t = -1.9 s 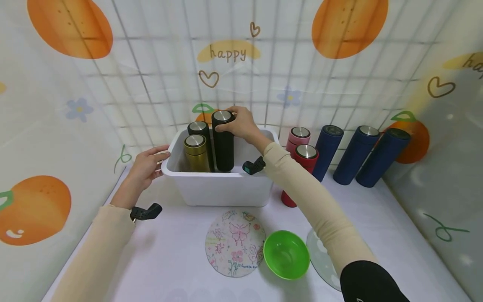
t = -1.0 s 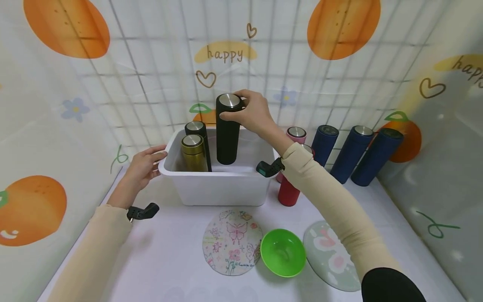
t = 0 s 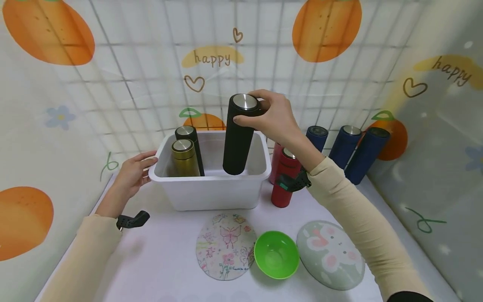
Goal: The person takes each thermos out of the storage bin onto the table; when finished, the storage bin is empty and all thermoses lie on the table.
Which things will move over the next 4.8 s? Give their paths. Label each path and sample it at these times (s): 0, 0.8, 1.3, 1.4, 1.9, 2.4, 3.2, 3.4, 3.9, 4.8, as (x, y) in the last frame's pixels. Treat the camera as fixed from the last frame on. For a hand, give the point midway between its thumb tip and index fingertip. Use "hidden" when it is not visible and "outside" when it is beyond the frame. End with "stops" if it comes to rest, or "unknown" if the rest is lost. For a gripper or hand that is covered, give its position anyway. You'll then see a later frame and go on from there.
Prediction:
black thermos: (239, 136) (255, 128) (261, 134) (261, 134) (260, 134) (246, 139) (248, 154) (252, 155) (275, 163) (302, 165)
right hand: (237, 108) (262, 99) (275, 103) (276, 105) (288, 112) (310, 124) (320, 147) (322, 148) (335, 154) (339, 150)

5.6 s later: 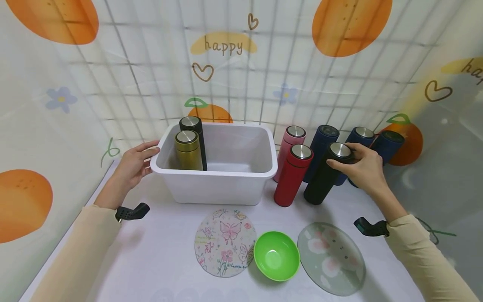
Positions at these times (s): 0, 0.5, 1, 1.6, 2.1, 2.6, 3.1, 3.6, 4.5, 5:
right hand: (334, 153) (332, 154) (331, 155) (340, 145) (331, 135) (301, 137) (279, 142) (258, 145) (230, 146) (214, 147)

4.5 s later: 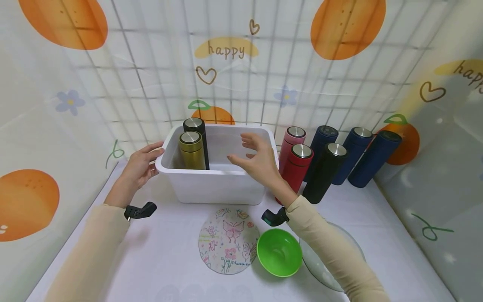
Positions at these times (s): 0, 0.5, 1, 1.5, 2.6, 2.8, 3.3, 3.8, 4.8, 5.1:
gold thermos: (192, 152) (192, 152) (192, 152) (192, 152) (193, 153) (193, 154) (192, 155) (200, 150) (214, 137) (222, 130)
right hand: (233, 145) (217, 147) (206, 144) (198, 142) (191, 146) (188, 145) (185, 147) (195, 135) (212, 115) (221, 110)

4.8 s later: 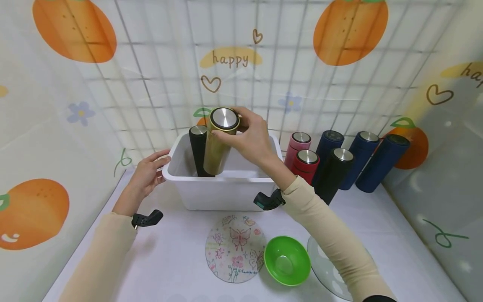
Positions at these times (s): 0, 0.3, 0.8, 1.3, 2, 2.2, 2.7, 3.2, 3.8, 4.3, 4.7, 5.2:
gold thermos: (219, 143) (227, 137) (240, 136) (260, 146) (294, 163) (298, 170) (312, 183) (327, 191) (344, 195) (352, 194) (354, 190) (360, 188)
right hand: (217, 123) (226, 117) (245, 117) (272, 127) (303, 145) (308, 154) (326, 168) (340, 176) (358, 179) (368, 178) (372, 173) (375, 171)

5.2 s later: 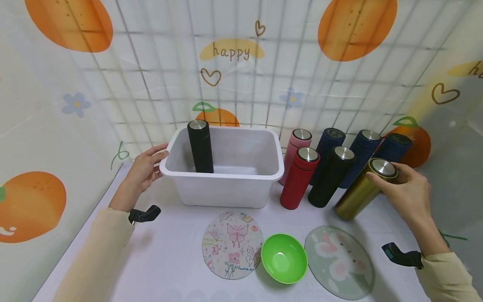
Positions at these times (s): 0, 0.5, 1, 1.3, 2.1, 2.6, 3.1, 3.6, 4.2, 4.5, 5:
gold thermos: (364, 190) (365, 185) (360, 179) (360, 180) (362, 189) stops
right hand: (377, 171) (377, 166) (373, 161) (374, 161) (384, 154) (390, 150) (361, 155) (318, 165) (283, 166) (276, 163) (264, 156)

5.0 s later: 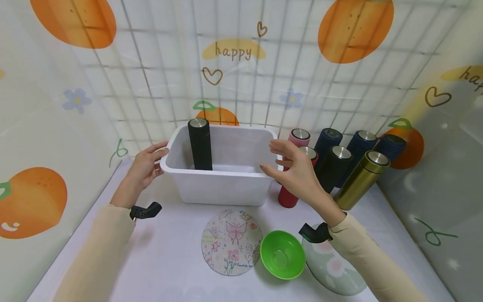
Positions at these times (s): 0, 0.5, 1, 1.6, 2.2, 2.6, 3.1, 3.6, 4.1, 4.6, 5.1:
right hand: (264, 154) (253, 148) (243, 140) (237, 132) (230, 122) (223, 121) (214, 121) (209, 119) (206, 120) (202, 123) (197, 129)

